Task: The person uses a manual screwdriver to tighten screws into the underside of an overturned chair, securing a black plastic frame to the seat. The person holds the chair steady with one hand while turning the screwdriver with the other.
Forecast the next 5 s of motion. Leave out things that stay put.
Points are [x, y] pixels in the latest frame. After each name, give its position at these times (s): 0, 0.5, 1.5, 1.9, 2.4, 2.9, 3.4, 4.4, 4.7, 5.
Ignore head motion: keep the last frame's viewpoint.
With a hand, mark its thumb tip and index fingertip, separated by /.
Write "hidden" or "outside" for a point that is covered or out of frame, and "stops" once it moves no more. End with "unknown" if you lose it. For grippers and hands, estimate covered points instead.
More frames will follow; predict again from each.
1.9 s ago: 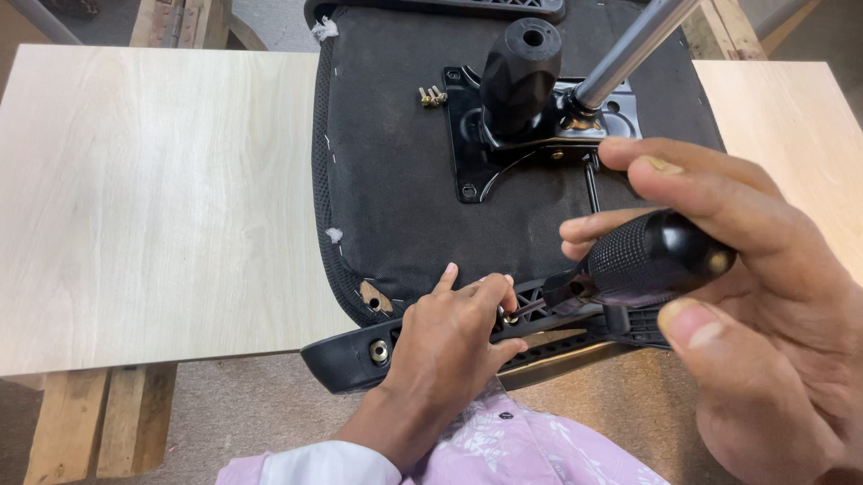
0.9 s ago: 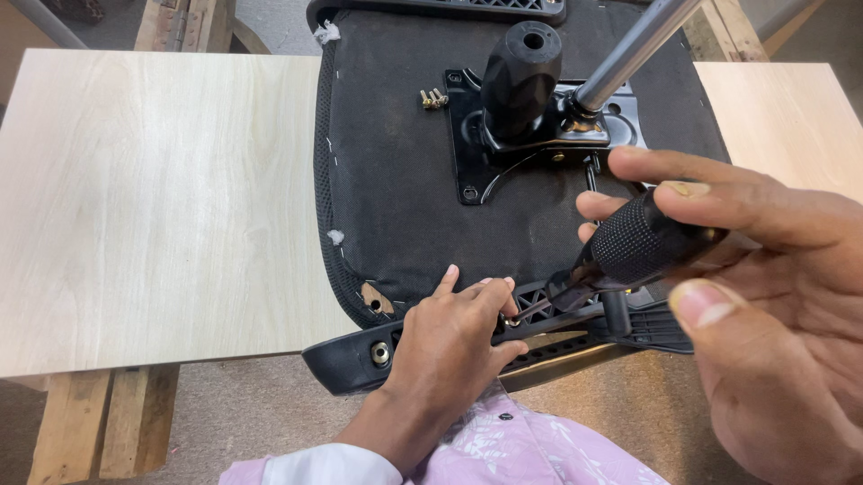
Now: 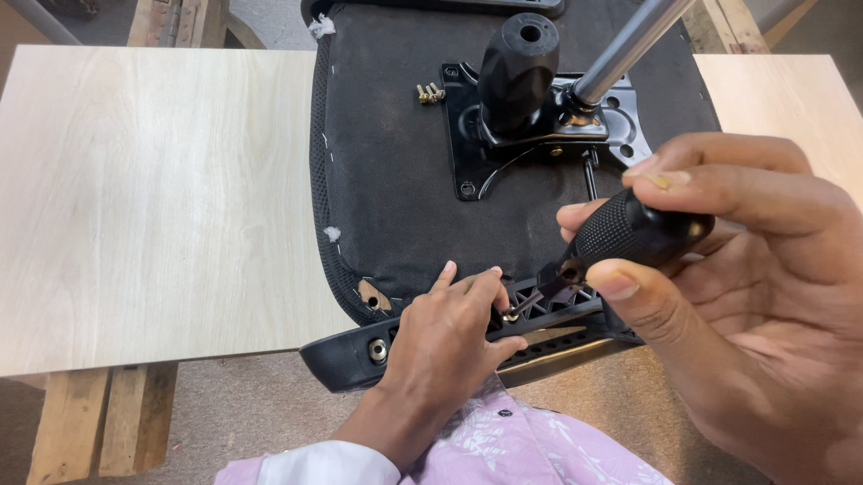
black-handled screwdriver: [620, 241] [619, 238] [614, 238] [626, 241] [633, 275] [655, 265] [637, 272] [649, 273] [637, 261] [660, 257]
left hand: [521, 342]/[498, 301] [520, 343]/[502, 311] [518, 342]/[502, 292] [521, 345]/[508, 287] [524, 340]/[503, 304] [527, 343]/[506, 299] [527, 339]/[495, 317] [527, 343]/[497, 322] stops
right hand: [606, 271]/[656, 175] [658, 260]/[662, 168] [658, 262]/[673, 184] [663, 273]/[681, 198] [655, 322]/[654, 250] [656, 310]/[689, 225] [626, 309]/[636, 227] [615, 316]/[674, 235] [644, 307]/[664, 235] [647, 294]/[685, 223]

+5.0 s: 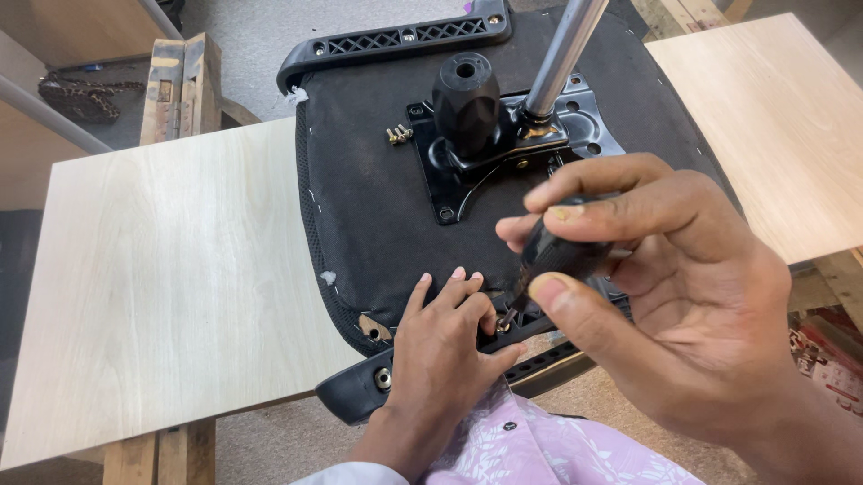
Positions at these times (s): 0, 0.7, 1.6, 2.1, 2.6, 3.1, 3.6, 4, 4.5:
black-handled screwdriver: [556, 253] [538, 245] [547, 247] [548, 254] [531, 249] [561, 237] [560, 242] [580, 254] [562, 261]
right hand: [556, 287]/[565, 221] [558, 247]/[535, 203] [536, 261]/[538, 214] [536, 263]/[531, 210] [547, 285]/[554, 217] [572, 263]/[603, 189] [581, 272]/[589, 198] [550, 286]/[604, 212] [536, 303]/[565, 220]

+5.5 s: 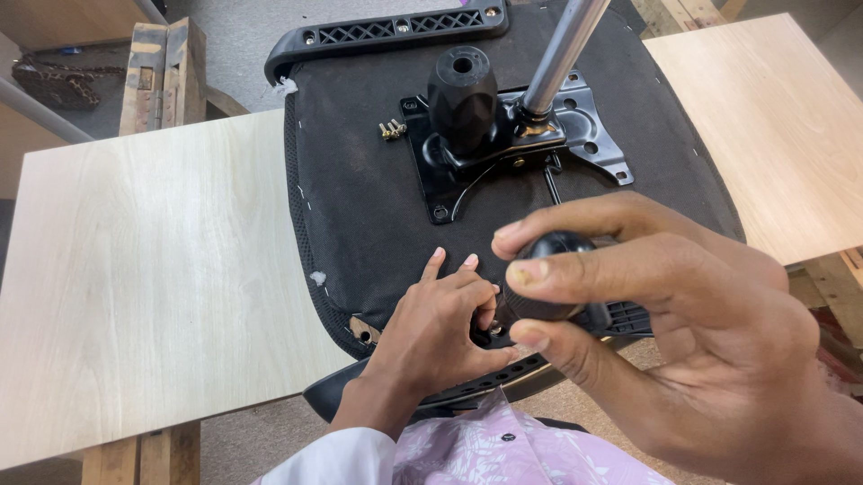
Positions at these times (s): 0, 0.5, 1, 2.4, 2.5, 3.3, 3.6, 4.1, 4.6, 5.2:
black-handled screwdriver: [543, 280] [533, 275] [540, 276] [554, 265] [549, 268] [551, 298] [545, 283] [544, 269] [545, 273] [552, 261]
left hand: [512, 353]/[471, 331] [508, 355]/[473, 332] [512, 354]/[472, 344] [507, 359]/[468, 351] [505, 358]/[466, 353] stops
right hand: [526, 332]/[526, 262] [541, 324]/[514, 255] [539, 326]/[523, 256] [541, 308]/[569, 232] [566, 314]/[572, 247] [525, 334]/[551, 275] [564, 322]/[566, 257] [564, 305]/[559, 231] [564, 311]/[552, 247] [583, 291]/[569, 228]

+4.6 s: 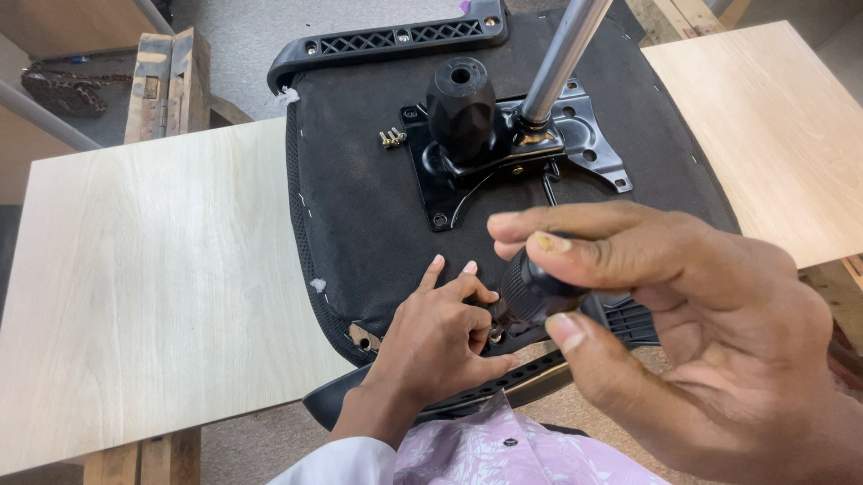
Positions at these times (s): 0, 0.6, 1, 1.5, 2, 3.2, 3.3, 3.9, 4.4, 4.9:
black-handled screwdriver: [542, 282] [550, 269] [561, 273] [554, 295] [541, 312] [564, 302] [563, 300] [559, 316] [577, 319] [568, 310]
left hand: [506, 364]/[460, 362] [505, 363]/[460, 361] [506, 362]/[460, 362] [511, 360]/[465, 358] [507, 358]/[474, 351] [511, 366]/[466, 361] stops
right hand: [562, 320]/[549, 257] [581, 300]/[566, 237] [542, 314]/[550, 244] [527, 339]/[532, 268] [512, 362]/[520, 288] [567, 340]/[568, 271] [564, 338]/[565, 267] [548, 370]/[552, 314] [593, 367]/[565, 311] [579, 348]/[559, 271]

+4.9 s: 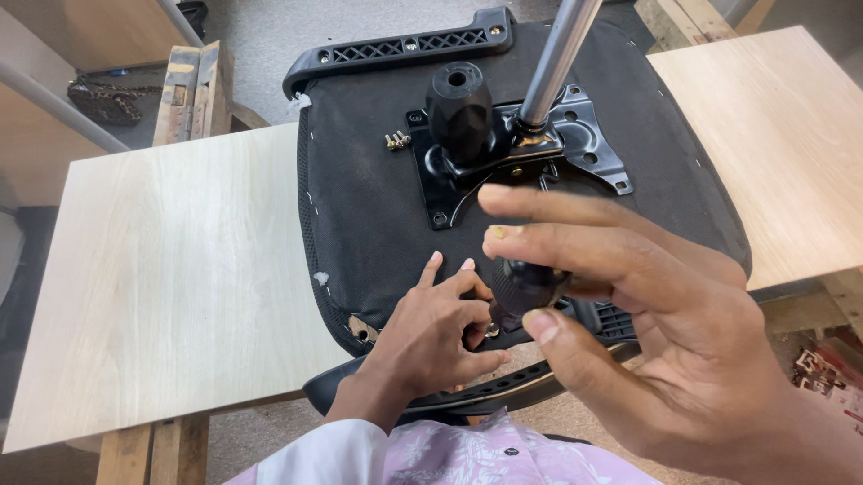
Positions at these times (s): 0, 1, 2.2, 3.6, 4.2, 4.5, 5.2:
black-handled screwdriver: [525, 283] [505, 284] [500, 277] [522, 269] [509, 276] [501, 275] [495, 261]
right hand: [536, 319]/[514, 246] [491, 327]/[488, 249] [498, 332]/[484, 269] [514, 314]/[526, 240] [489, 324]/[499, 243] [505, 318]/[512, 243] [515, 292]/[485, 231]

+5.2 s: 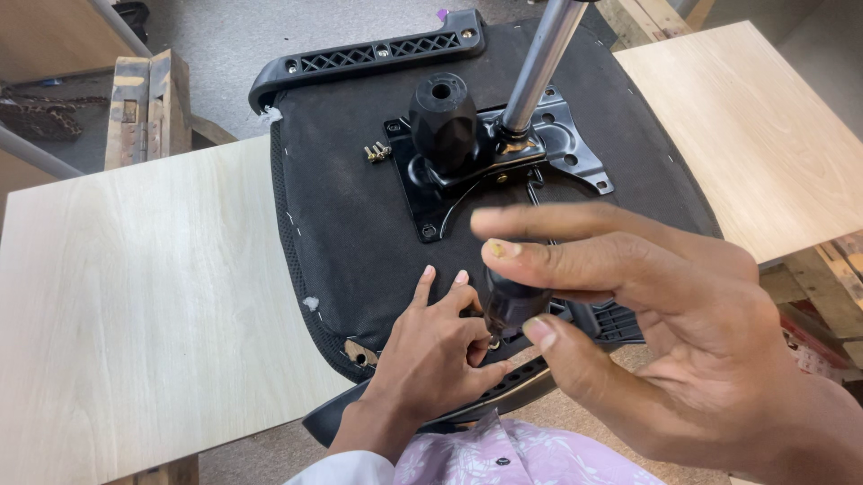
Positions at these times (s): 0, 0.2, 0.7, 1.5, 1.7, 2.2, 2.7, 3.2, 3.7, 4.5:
right hand: [539, 322]/[506, 262] [518, 338]/[518, 275] [529, 342]/[522, 277] [521, 341]/[534, 260] [531, 330]/[527, 254] [528, 346]/[504, 283] [537, 325]/[528, 246] [531, 339]/[544, 264] [536, 342]/[550, 266] [512, 363]/[527, 279]

